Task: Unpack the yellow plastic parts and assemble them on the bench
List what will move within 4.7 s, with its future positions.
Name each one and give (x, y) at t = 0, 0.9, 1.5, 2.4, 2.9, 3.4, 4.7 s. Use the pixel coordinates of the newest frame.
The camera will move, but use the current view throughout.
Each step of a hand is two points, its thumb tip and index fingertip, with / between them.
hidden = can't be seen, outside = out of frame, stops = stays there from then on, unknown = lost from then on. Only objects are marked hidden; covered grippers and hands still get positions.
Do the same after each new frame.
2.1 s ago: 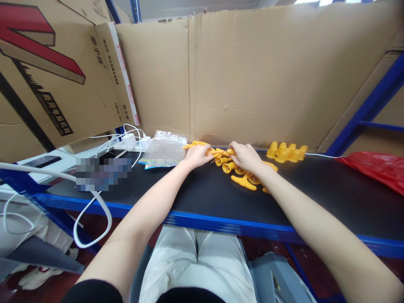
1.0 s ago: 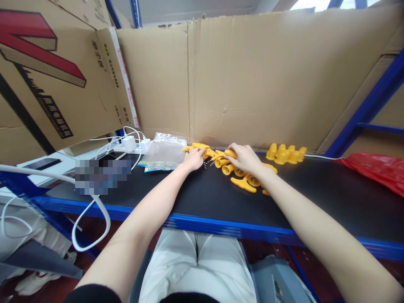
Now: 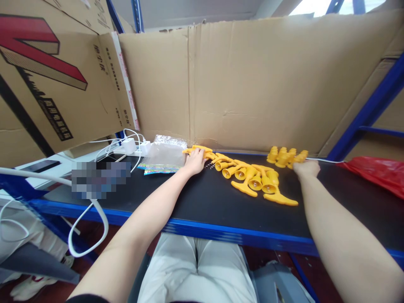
yellow T-handle with metal screw: (220, 157) (220, 157) (220, 155) (222, 152) (221, 147) (210, 150) (212, 154)
yellow bell-shaped corkscrew sleeve: (220, 167) (220, 167) (219, 166) (225, 157) (230, 152) (223, 153) (223, 160)

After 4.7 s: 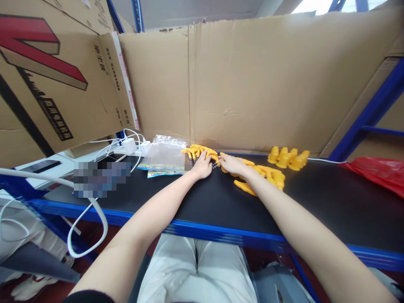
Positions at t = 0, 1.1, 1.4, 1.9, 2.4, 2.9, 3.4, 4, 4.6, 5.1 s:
yellow T-handle with metal screw: (212, 154) (212, 154) (212, 154) (207, 144) (208, 154) (209, 154) (209, 155) (209, 155) (207, 153) (197, 146)
left hand: (211, 163)/(211, 156) (215, 167)/(212, 156) (214, 167)/(214, 157) (207, 155)/(212, 144) (210, 159)/(210, 155) (210, 159)/(209, 158) (209, 159)/(208, 158) (209, 161)/(209, 157) (207, 157)/(208, 154) (199, 152)/(203, 150)
right hand: (220, 160)/(217, 159) (216, 170)/(225, 171) (219, 161)/(225, 163) (220, 163)/(212, 154) (221, 158)/(221, 158) (222, 157)/(222, 157) (222, 157)/(222, 157) (223, 160)/(222, 158) (220, 158)/(221, 157) (222, 158)/(223, 154)

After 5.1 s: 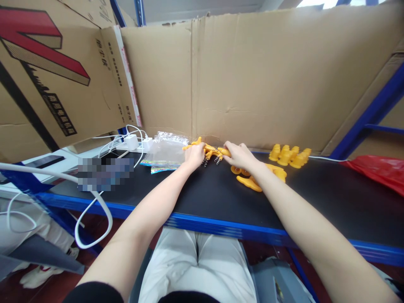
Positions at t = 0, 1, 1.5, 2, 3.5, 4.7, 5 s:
yellow T-handle with metal screw: (199, 143) (200, 137) (207, 141) (209, 146) (209, 146) hidden hidden
yellow bell-shaped corkscrew sleeve: (226, 152) (228, 150) (228, 150) (237, 143) (294, 165) stops
yellow T-handle with metal screw: hidden hidden hidden (239, 159) hidden (238, 155) (236, 145)
yellow bell-shaped corkscrew sleeve: (235, 169) (235, 169) (235, 169) (235, 169) (235, 169) (237, 168) (238, 161)
left hand: (201, 149)/(205, 147) (207, 147)/(207, 138) (211, 154)/(213, 145) (214, 157)/(216, 152) (222, 164)/(224, 160) (220, 164)/(219, 153) (221, 164)/(220, 154)
right hand: (224, 155)/(224, 151) (224, 152)/(226, 149) (224, 152)/(226, 149) (234, 144)/(235, 141) (235, 159)/(238, 163) (235, 160)/(235, 162) (234, 154)/(235, 152)

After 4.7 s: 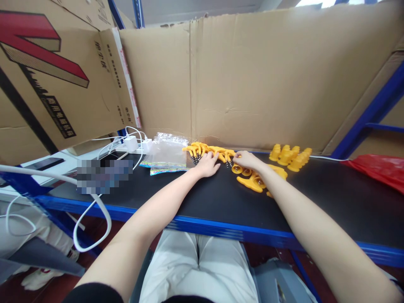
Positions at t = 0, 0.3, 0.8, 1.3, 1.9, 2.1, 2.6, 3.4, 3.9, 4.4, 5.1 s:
yellow T-handle with metal screw: (237, 156) (236, 145) (218, 145) (215, 153) (213, 152) (213, 154) (213, 154) (207, 153) (203, 145) (207, 143) (208, 149)
yellow bell-shaped corkscrew sleeve: (237, 168) (238, 162) (229, 153) (227, 154) (227, 151) (228, 154) (227, 154) (250, 144) (266, 151) (280, 157) (277, 159)
left hand: (220, 164)/(218, 153) (221, 165)/(219, 155) (219, 156)/(223, 143) (215, 155)/(215, 148) (215, 157)/(213, 153) (214, 158)/(212, 153) (213, 160)/(211, 154) (209, 156)/(206, 156) (202, 154)/(206, 151) (211, 157)/(213, 146) (215, 158)/(212, 150)
right hand: (235, 161)/(235, 162) (234, 154)/(235, 153) (228, 155)/(224, 148) (226, 156)/(228, 156) (226, 152)/(225, 151) (226, 156)/(226, 156) (225, 158)/(225, 156) (246, 146)/(249, 142) unknown

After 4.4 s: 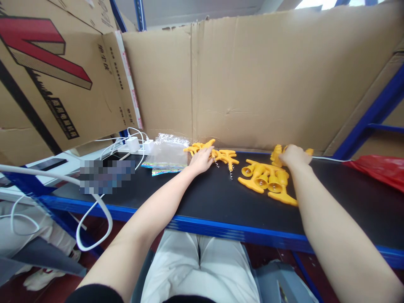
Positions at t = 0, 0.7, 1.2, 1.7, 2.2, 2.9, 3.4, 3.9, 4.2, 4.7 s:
yellow T-handle with metal screw: (252, 162) hidden hidden hidden hidden hidden hidden hidden (240, 160) (237, 152)
yellow bell-shaped corkscrew sleeve: (247, 171) (247, 171) (247, 171) (247, 171) (247, 171) (247, 171) (247, 171) (246, 171) (248, 170) (247, 154)
left hand: (212, 158)/(214, 147) (216, 159)/(213, 151) (211, 159)/(213, 157) (213, 158)/(213, 156) (211, 160)/(210, 161) (210, 160)/(210, 161) (228, 170)/(233, 166) (227, 171)/(230, 166) (227, 170)/(230, 167) (227, 170)/(228, 169)
right hand: (283, 153)/(286, 153) (227, 165)/(229, 163) (230, 154)/(228, 153) (221, 156)/(219, 155) (228, 161)/(223, 155) (233, 163)/(226, 159) (236, 162)/(228, 158) (241, 164)/(245, 164) (242, 169)/(242, 163) (246, 154)/(246, 153)

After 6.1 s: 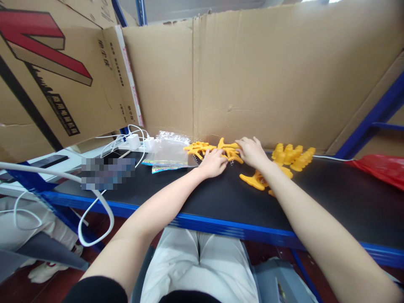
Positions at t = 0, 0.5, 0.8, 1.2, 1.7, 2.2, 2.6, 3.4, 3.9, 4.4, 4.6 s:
yellow T-handle with metal screw: (222, 145) (213, 146) (215, 151) (216, 151) (216, 153) (215, 152) (216, 152) (215, 152) (214, 152) (212, 150) (209, 149)
yellow bell-shaped corkscrew sleeve: (238, 146) (232, 147) (229, 151) (231, 150) (232, 153) (231, 152) (231, 152) (231, 152) (231, 152) (235, 152) (235, 152)
left hand: (227, 162)/(228, 163) (215, 153)/(215, 145) (214, 153)/(215, 149) (216, 155)/(216, 150) (216, 156)/(216, 151) (215, 157)/(216, 151) (216, 156)/(215, 152) (216, 156)/(215, 153) (216, 157)/(214, 154) (214, 156)/(213, 151) (210, 154)/(212, 150)
right hand: (239, 149)/(235, 143) (232, 149)/(227, 145) (228, 153)/(227, 150) (229, 154)/(227, 148) (228, 157)/(229, 153) (229, 156)/(228, 151) (228, 155)/(227, 152) (229, 155)/(228, 152) (227, 155)/(228, 153) (232, 154)/(232, 151) (231, 155)/(230, 152)

